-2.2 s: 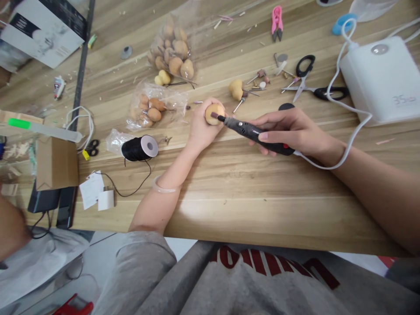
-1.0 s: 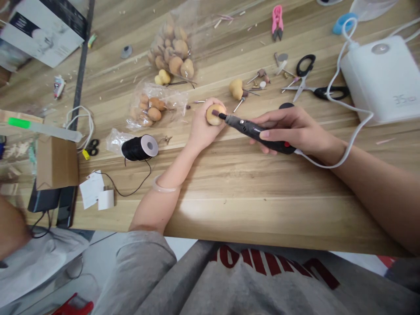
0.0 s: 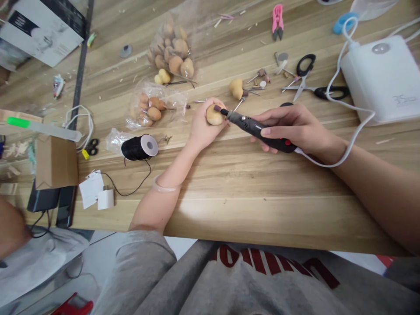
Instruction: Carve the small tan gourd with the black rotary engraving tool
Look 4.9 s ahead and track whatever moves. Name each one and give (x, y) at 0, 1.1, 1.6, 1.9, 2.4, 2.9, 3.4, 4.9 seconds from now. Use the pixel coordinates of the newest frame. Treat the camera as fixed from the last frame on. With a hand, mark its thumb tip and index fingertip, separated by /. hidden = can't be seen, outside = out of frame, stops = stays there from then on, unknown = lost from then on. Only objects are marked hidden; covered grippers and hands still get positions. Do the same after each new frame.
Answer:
small tan gourd: (215, 115) (216, 114) (216, 115) (216, 115) (215, 116) (215, 115) (215, 115) (199, 105)
black rotary engraving tool: (259, 130) (255, 137) (256, 134) (256, 135) (259, 129) (259, 128) (259, 129) (262, 119)
left hand: (234, 120)/(224, 114) (232, 119)/(224, 114) (232, 120)/(226, 114) (233, 120)/(225, 114) (233, 121)/(224, 113) (231, 120)/(224, 112) (231, 120)/(224, 113) (219, 108)/(202, 99)
right hand: (258, 137)/(247, 128) (257, 141)/(245, 133) (257, 139)/(246, 129) (258, 141)/(246, 131) (260, 134)/(249, 126) (260, 134)/(251, 126) (259, 135)/(250, 127) (271, 121)/(257, 112)

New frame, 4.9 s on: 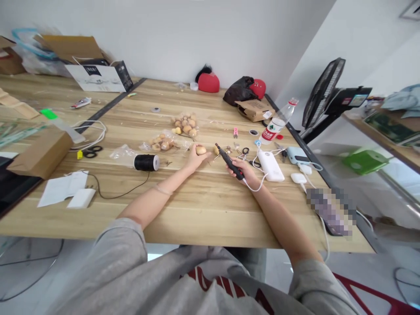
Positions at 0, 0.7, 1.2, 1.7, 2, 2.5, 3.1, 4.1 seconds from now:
small tan gourd: (201, 150) (199, 152) (197, 152) (208, 150) (211, 152) (209, 150) (215, 149) (216, 149)
black rotary engraving tool: (229, 163) (228, 162) (228, 161) (229, 159) (229, 158) stops
left hand: (210, 154)/(203, 148) (206, 153)/(202, 149) (202, 153)/(197, 147) (212, 149)/(210, 145) (218, 152)/(215, 150) (218, 151)/(212, 149) (224, 152)/(219, 150) (220, 155)/(219, 148)

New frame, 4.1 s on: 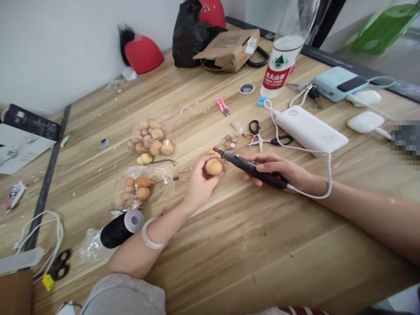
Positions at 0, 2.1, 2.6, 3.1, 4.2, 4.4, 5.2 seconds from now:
small tan gourd: (214, 166) (205, 164) (212, 165) stops
left hand: (227, 173)/(218, 160) (224, 167)/(207, 161) (223, 167)/(205, 160) (221, 168)/(203, 163) (231, 166)/(216, 160) stops
right hand: (256, 171)/(243, 165) (264, 177)/(247, 170) (260, 179)/(249, 172) (257, 178)/(249, 172) (256, 171)/(251, 166) (256, 170)/(249, 168) (258, 174)/(247, 171)

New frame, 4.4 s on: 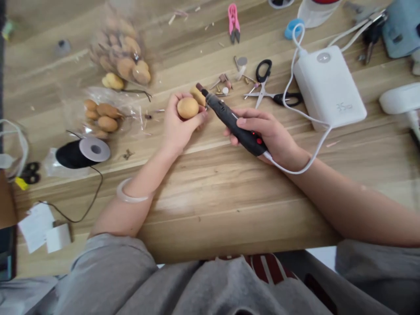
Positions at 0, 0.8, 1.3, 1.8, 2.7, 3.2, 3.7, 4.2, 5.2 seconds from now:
black rotary engraving tool: (234, 123) (230, 125) (228, 122) (231, 125) (227, 128) (227, 129) (221, 136) (222, 137) (223, 131)
left hand: (210, 115)/(193, 103) (208, 115)/(196, 103) (207, 115)/(192, 103) (205, 113)/(191, 103) (201, 111)/(187, 103) (201, 110)/(191, 96) (205, 115)/(194, 104) stops
right hand: (235, 122)/(227, 117) (235, 127)/(224, 121) (231, 126)/(224, 119) (230, 123)/(221, 115) (225, 122)/(217, 118) (228, 127)/(218, 119) (222, 139)/(215, 130) (223, 141)/(215, 131) (225, 137)/(219, 129)

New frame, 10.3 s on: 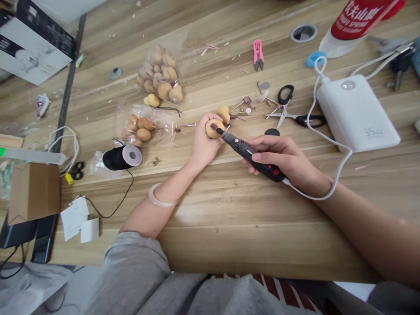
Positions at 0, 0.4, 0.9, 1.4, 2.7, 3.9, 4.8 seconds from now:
left hand: (232, 131)/(222, 124) (232, 130)/(222, 123) (234, 132)/(224, 126) (233, 131)/(223, 126) (226, 132)/(220, 125) (225, 134)/(218, 123) (225, 136)/(218, 125)

